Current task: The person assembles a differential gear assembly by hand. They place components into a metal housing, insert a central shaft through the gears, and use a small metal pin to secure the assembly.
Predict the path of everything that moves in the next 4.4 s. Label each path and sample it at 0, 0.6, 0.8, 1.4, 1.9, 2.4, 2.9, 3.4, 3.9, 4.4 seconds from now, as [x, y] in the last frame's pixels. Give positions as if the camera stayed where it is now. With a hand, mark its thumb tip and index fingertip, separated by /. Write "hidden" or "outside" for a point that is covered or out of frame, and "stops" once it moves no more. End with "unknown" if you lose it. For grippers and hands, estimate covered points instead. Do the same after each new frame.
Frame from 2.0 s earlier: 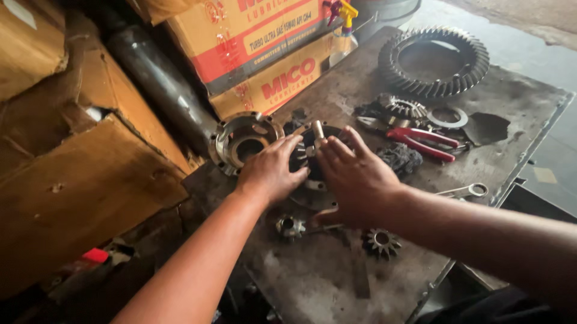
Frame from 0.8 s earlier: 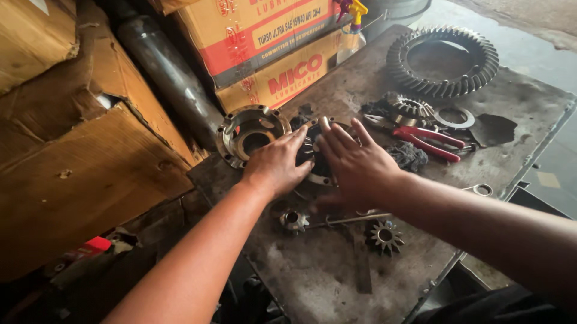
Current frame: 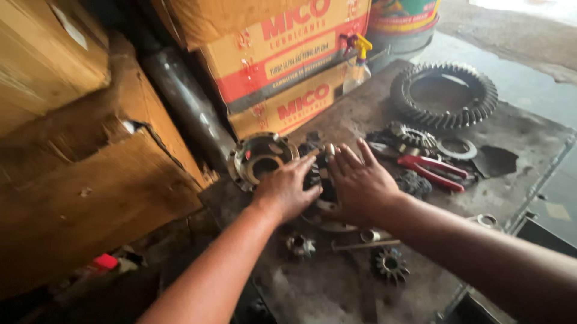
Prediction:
left hand: [319, 191]/[312, 153] [321, 192]/[306, 161] [320, 194]/[307, 158] [321, 194]/[307, 158] [321, 196]/[308, 161] [320, 197]/[307, 161] [321, 196]/[308, 161] [319, 196]/[307, 163] [304, 190]/[304, 176] [305, 184]/[302, 175]
right hand: [316, 217]/[327, 151] [328, 230]/[336, 158] [333, 237]/[340, 169] [325, 224]/[327, 162] [321, 216]/[327, 157] [316, 225]/[322, 161] [329, 228]/[327, 165] [320, 223]/[324, 160] [326, 227]/[328, 164] [324, 230]/[325, 166]

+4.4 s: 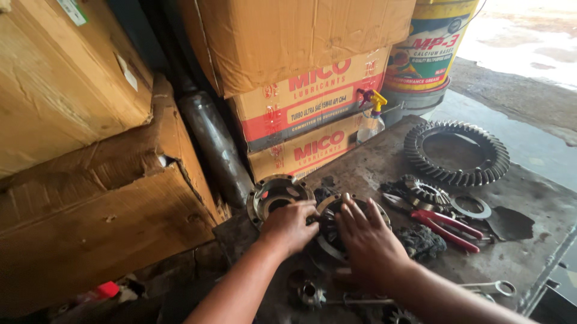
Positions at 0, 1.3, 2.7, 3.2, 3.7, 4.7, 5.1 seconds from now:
steel cross shaft: [347, 202] [345, 214] [344, 210] [344, 210] [344, 210] [346, 222] [347, 227]
left hand: [317, 227]/[315, 216] [327, 225]/[326, 209] [334, 230]/[331, 211] [333, 230]/[333, 211] [336, 239]/[331, 210] [357, 264]/[334, 205] [353, 272]/[332, 207]
right hand: [334, 276]/[339, 211] [340, 293]/[347, 217] [332, 274]/[342, 205] [333, 276]/[340, 208] [330, 274]/[341, 204] [358, 289]/[342, 218] [353, 283]/[344, 214]

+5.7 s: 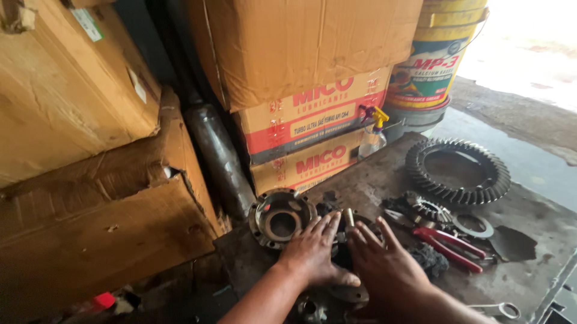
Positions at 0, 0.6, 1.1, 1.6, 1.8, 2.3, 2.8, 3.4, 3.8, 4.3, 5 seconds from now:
steel cross shaft: [351, 234] [356, 240] [358, 239] [355, 245] [354, 243] [356, 243] [358, 239] [357, 241] [354, 230] [335, 235] [342, 253]
small dark piece of sandpaper: [393, 205] [393, 205] [393, 205] [393, 205] [393, 205] [393, 205] [393, 205] [393, 205] [392, 213] [378, 205] [361, 228]
left hand: [357, 288]/[333, 210] [345, 271]/[338, 216] [355, 247]/[338, 218] [364, 227]/[337, 221] [364, 224]/[333, 217] [358, 217]/[336, 221] [357, 220]/[350, 226] [363, 221]/[346, 218] [350, 207]/[358, 211] [340, 208]/[354, 218] [355, 189]/[371, 205]
right hand: [355, 313]/[354, 240] [372, 283]/[354, 260] [415, 212]/[415, 204] [418, 221]/[421, 218] [420, 223]/[421, 218] [414, 225]/[413, 223] [410, 219]/[410, 213] [415, 226]/[414, 220] [409, 210]/[408, 206] [396, 207]/[396, 203] [367, 235]/[372, 197]

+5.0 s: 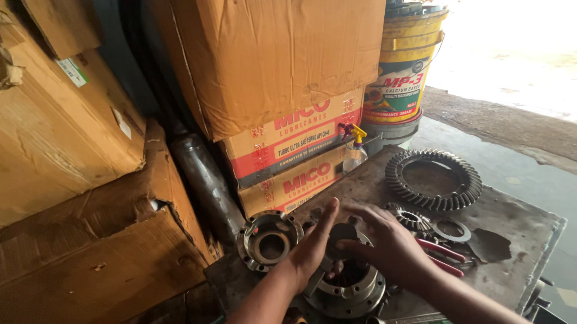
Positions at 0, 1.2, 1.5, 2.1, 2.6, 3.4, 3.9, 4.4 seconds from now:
steel cross shaft: [323, 265] [343, 247] [322, 236] [324, 237] [316, 229] stops
small dark piece of sandpaper: [342, 238] [369, 229] [373, 226] [361, 219] [368, 218] [380, 215] stops
left hand: [328, 202]/[349, 216] [330, 242]/[336, 251] [310, 234]/[314, 244] [311, 221]/[317, 230] [312, 221]/[314, 225] [308, 215]/[311, 222] stops
right hand: [344, 246]/[346, 208] [368, 223]/[366, 215] [371, 223]/[367, 217] [362, 228]/[359, 220] [313, 262]/[315, 222] [327, 245]/[321, 234] [318, 268]/[321, 228] [315, 273]/[323, 228]

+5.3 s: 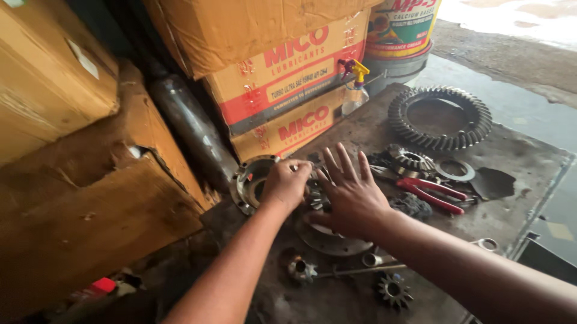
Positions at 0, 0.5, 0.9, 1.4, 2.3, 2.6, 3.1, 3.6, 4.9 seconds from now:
left hand: [309, 164]/[311, 170] [319, 159]/[314, 172] [313, 156]/[307, 169] [320, 156]/[313, 169] [313, 157]/[311, 174] [313, 160]/[311, 176] [310, 160]/[310, 177] [309, 165]/[313, 179] [307, 167]/[310, 180]
right hand: [309, 221]/[317, 166] [313, 219]/[318, 160] [318, 225]/[318, 167] [311, 216]/[317, 159] [314, 220]/[322, 167] [313, 220]/[317, 164] [322, 226]/[317, 172] [316, 222]/[313, 174] [313, 227]/[316, 184]

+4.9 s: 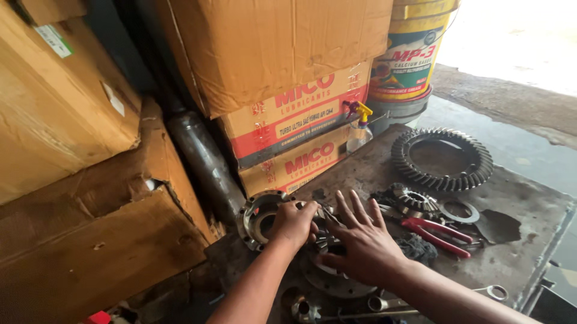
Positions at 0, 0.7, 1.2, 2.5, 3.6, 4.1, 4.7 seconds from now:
left hand: [316, 201]/[319, 214] [320, 203]/[321, 218] [324, 202]/[321, 217] [324, 200]/[322, 219] [324, 200]/[324, 218] [327, 201]/[327, 211] [328, 205]/[327, 213]
right hand: [321, 263]/[325, 219] [321, 265]/[325, 205] [330, 269]/[333, 212] [323, 270]/[332, 207] [331, 279]/[334, 211] [323, 268]/[330, 202] [325, 265]/[331, 204]

